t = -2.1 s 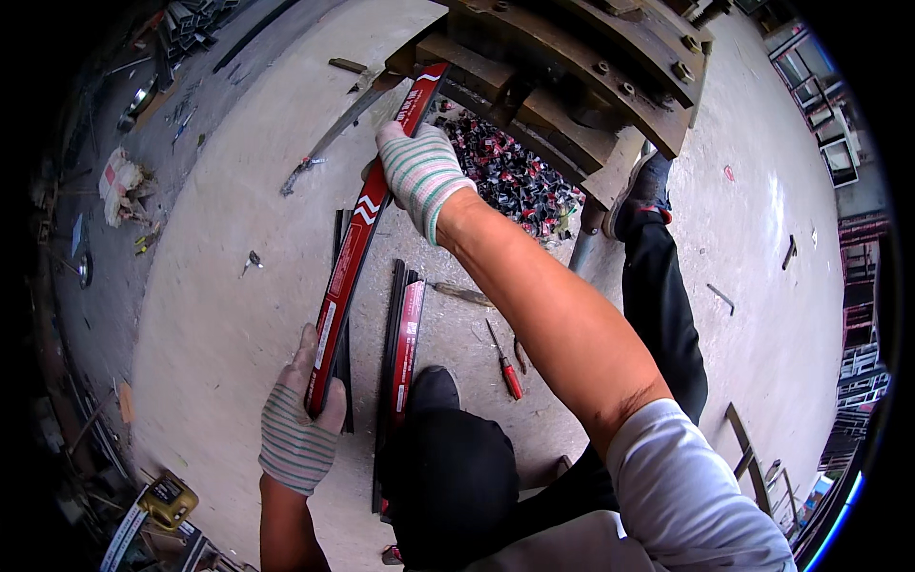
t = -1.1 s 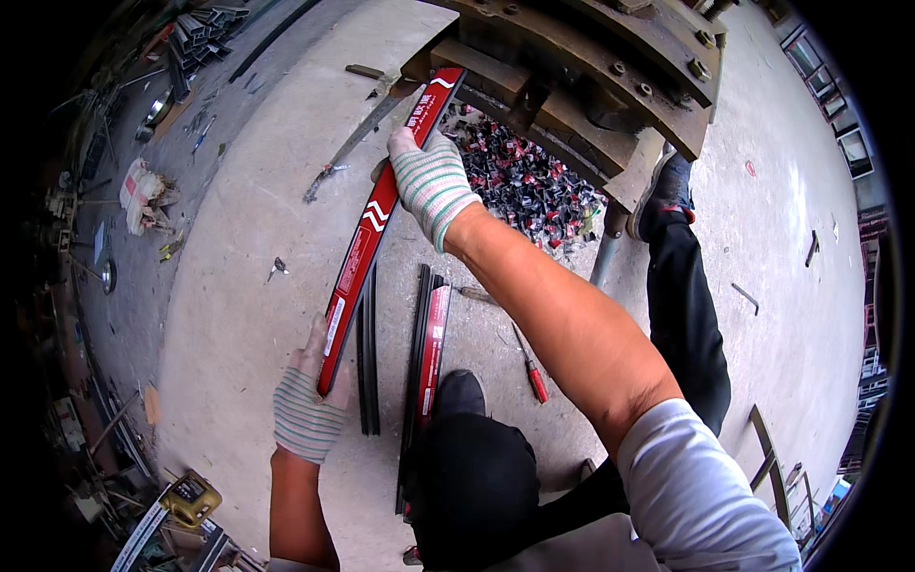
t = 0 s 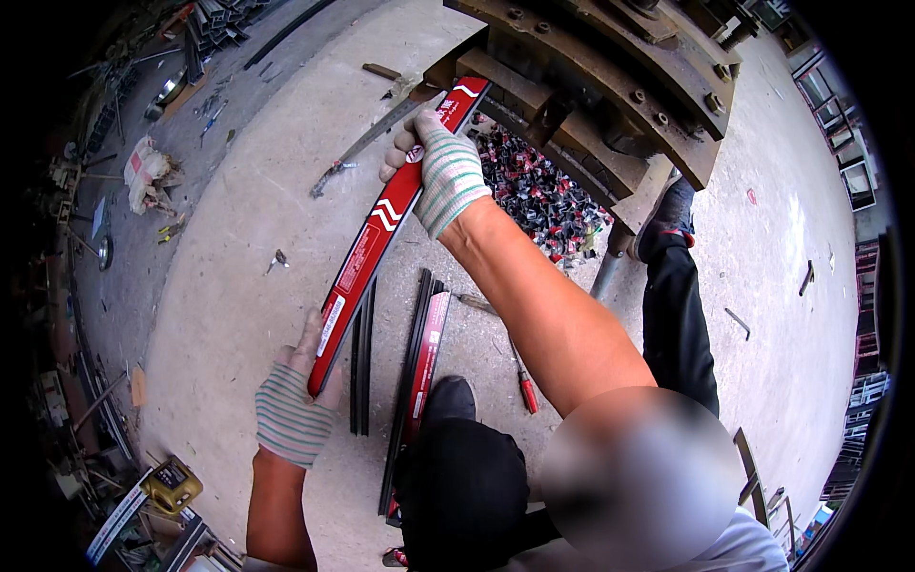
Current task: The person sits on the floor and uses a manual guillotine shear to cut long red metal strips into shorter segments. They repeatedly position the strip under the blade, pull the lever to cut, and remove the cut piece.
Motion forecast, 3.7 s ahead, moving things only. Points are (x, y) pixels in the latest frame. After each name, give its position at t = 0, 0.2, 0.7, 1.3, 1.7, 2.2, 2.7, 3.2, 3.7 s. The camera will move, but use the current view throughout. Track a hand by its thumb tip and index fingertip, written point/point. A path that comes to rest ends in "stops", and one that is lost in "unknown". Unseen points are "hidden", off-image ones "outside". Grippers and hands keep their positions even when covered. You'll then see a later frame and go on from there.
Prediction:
red and black metal strip: (382, 222) (386, 223) (384, 219) (378, 206) (388, 210) (381, 200) (366, 185) (391, 173) (399, 160)
left hand: (328, 371)/(308, 308) (333, 375)/(313, 312) (327, 359)/(311, 300) (312, 334)/(299, 277) (319, 332)/(309, 280) (313, 319)/(301, 269) (283, 309)/(275, 255) (314, 297)/(306, 239) (317, 284)/(314, 231)
right hand: (424, 109)/(410, 127) (428, 107)/(417, 129) (420, 111)/(414, 127) (418, 106)/(409, 123) (427, 109)/(413, 129) (422, 103)/(403, 126) (428, 93)/(406, 113) (409, 119)/(403, 137) (559, 254)/(549, 258)

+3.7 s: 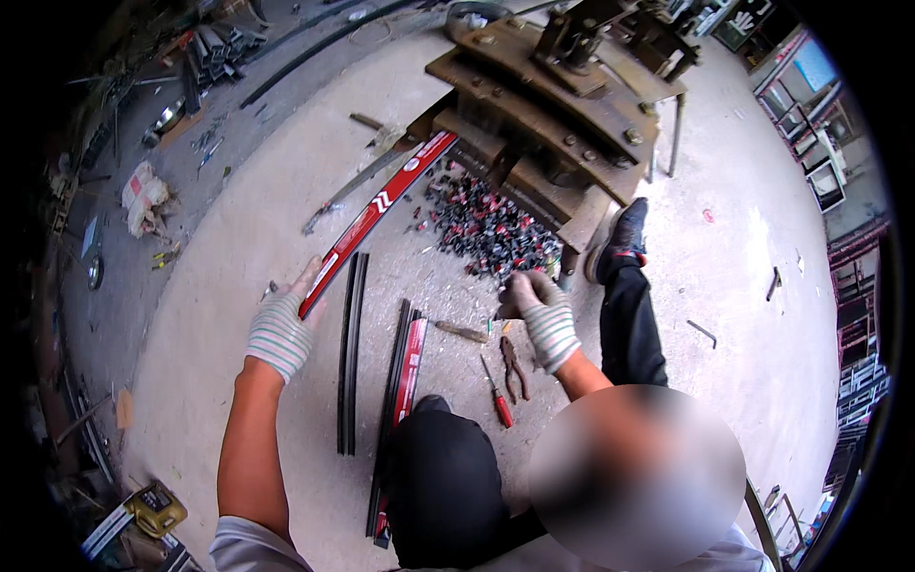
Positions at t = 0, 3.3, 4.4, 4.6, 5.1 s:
red and black metal strip: (383, 202) (350, 236) stops
long dark metal lever: hidden (796, 121) (710, 245) (731, 259) outside

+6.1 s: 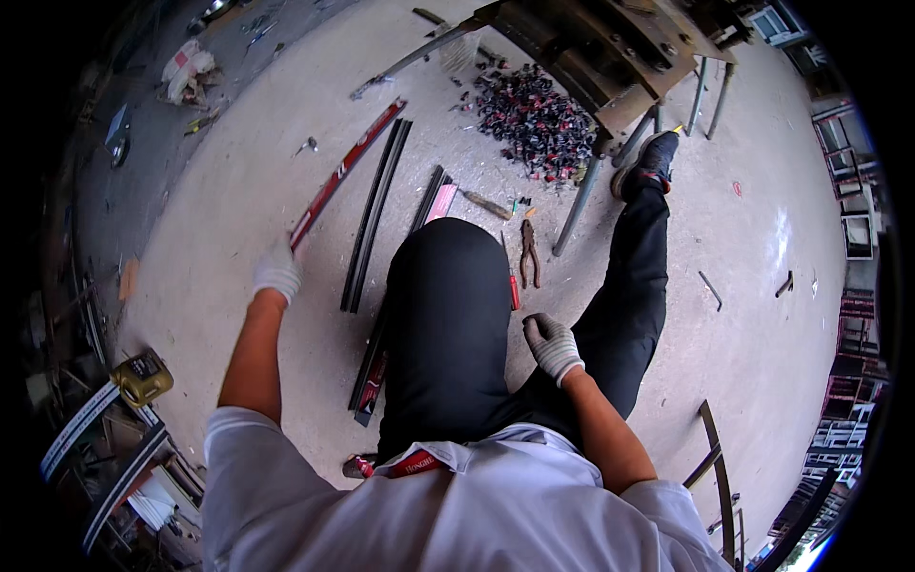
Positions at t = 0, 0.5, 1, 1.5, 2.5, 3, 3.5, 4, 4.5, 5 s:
red and black metal strip: (345, 167) (401, 236) (417, 227) stops
red and black metal strip: (372, 213) (372, 213) (380, 189) (371, 185) (453, 194) (449, 185) (433, 162) (432, 122) (431, 113) (439, 108)
left hand: (308, 239)/(293, 237) (378, 301)/(363, 294) (371, 269)/(349, 257) (363, 262)/(348, 261) (335, 296)/(328, 275) (343, 287)/(334, 266) (368, 282)/(345, 241) (371, 243)/(359, 201) (383, 226)/(371, 179) (384, 227)/(379, 177)
right hand: (529, 323)/(528, 324) (518, 328)/(517, 329) (511, 342)/(511, 332) (501, 330)/(499, 328) (496, 174)/(486, 159) (501, 148)/(484, 137) (465, 104)/(465, 113) (467, 67)/(474, 74) (465, 54)/(460, 62) (469, 49)/(463, 61)

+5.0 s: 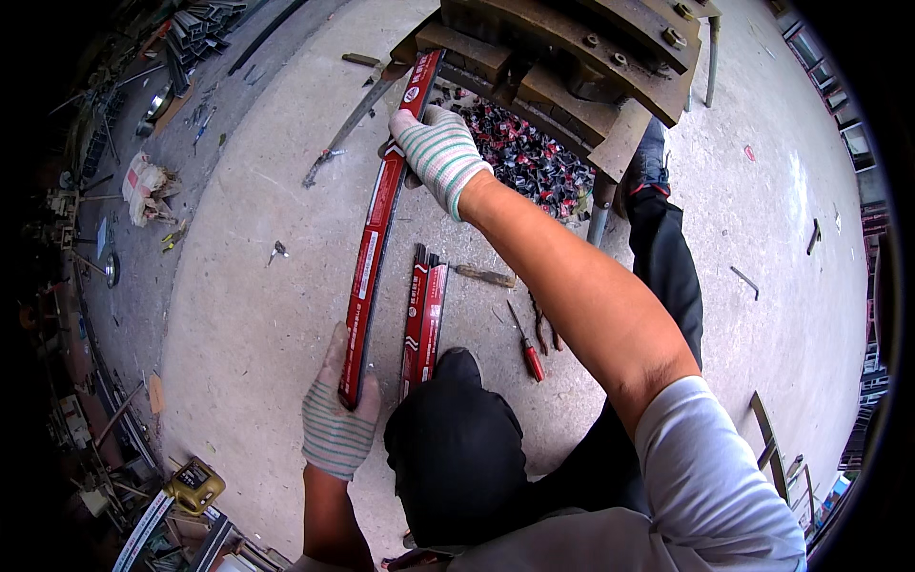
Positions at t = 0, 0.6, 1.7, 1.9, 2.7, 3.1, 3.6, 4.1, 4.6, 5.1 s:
red and black metal strip: (376, 226) (383, 228) (367, 220) (358, 211) (348, 217) (343, 215) (358, 221) (344, 213) (344, 208) (347, 200)
left hand: (365, 380)/(340, 327) (368, 388)/(344, 331) (343, 362)/(313, 307) (330, 351)/(303, 298) (306, 375)/(288, 338) (295, 374)/(277, 339) (322, 396)/(293, 355) (301, 373)/(276, 333) (297, 375)/(284, 345) (299, 372)/(282, 348)
right hand: (396, 113)/(398, 126) (405, 111)/(399, 126) (396, 99)/(387, 116) (395, 93)/(385, 112) (398, 95)/(390, 114) (393, 91)/(387, 109) (398, 89)/(390, 110) (392, 90)/(384, 106) (386, 94)/(377, 100) (390, 93)/(373, 102)

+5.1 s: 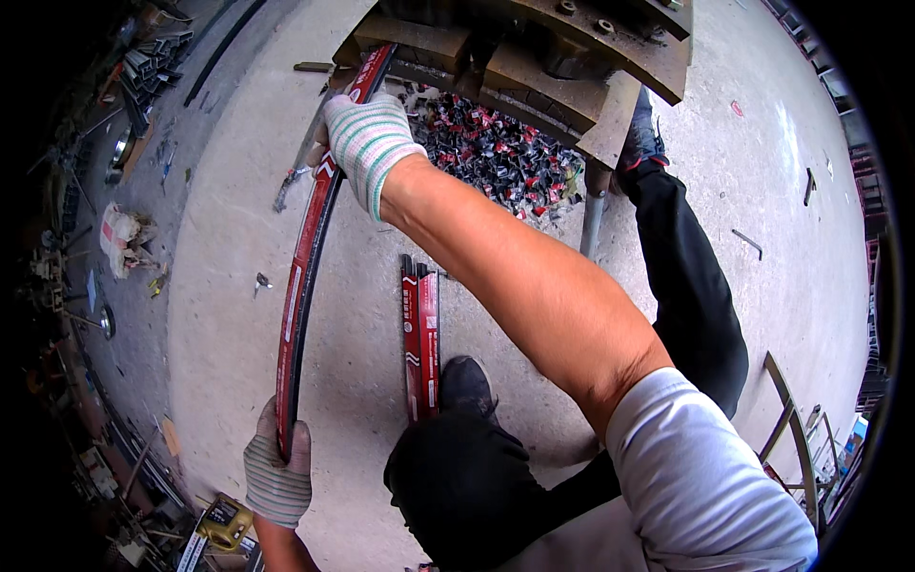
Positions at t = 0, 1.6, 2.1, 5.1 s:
red and black metal strip: (310, 236) (303, 237) (304, 199) (272, 257)
left hand: (299, 423)/(278, 398) (290, 403)/(263, 369) (276, 350)/(255, 319) unknown
right hand: (338, 104)/(321, 118) (334, 91)/(332, 101) (344, 144)/(349, 162) unknown

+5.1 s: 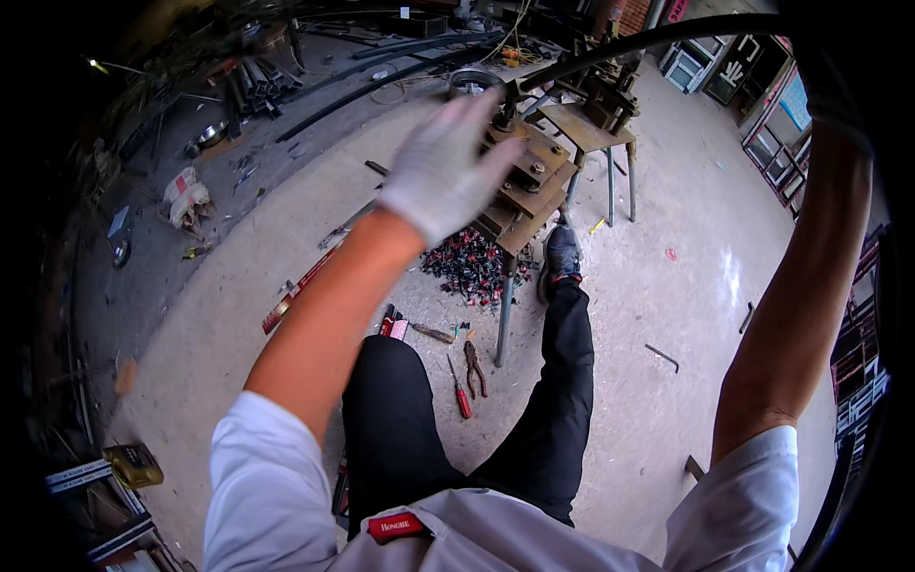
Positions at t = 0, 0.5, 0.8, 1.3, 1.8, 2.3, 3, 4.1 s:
red and black metal strip: (323, 262) (323, 262) (323, 262) (323, 262) (323, 262) (323, 262) (352, 234) (253, 214)
long dark metal lever: hidden (642, 57) (660, 113) (617, 204) (582, 235) (671, 200) stops
left hand: (515, 147)/(484, 94) (792, 133)/(780, 109) (795, 204)/(779, 191) (703, 327)/(695, 327) (632, 350)/(627, 348) (515, 295)/(523, 265) (334, 271)/(311, 259) (264, 322)/(253, 316)

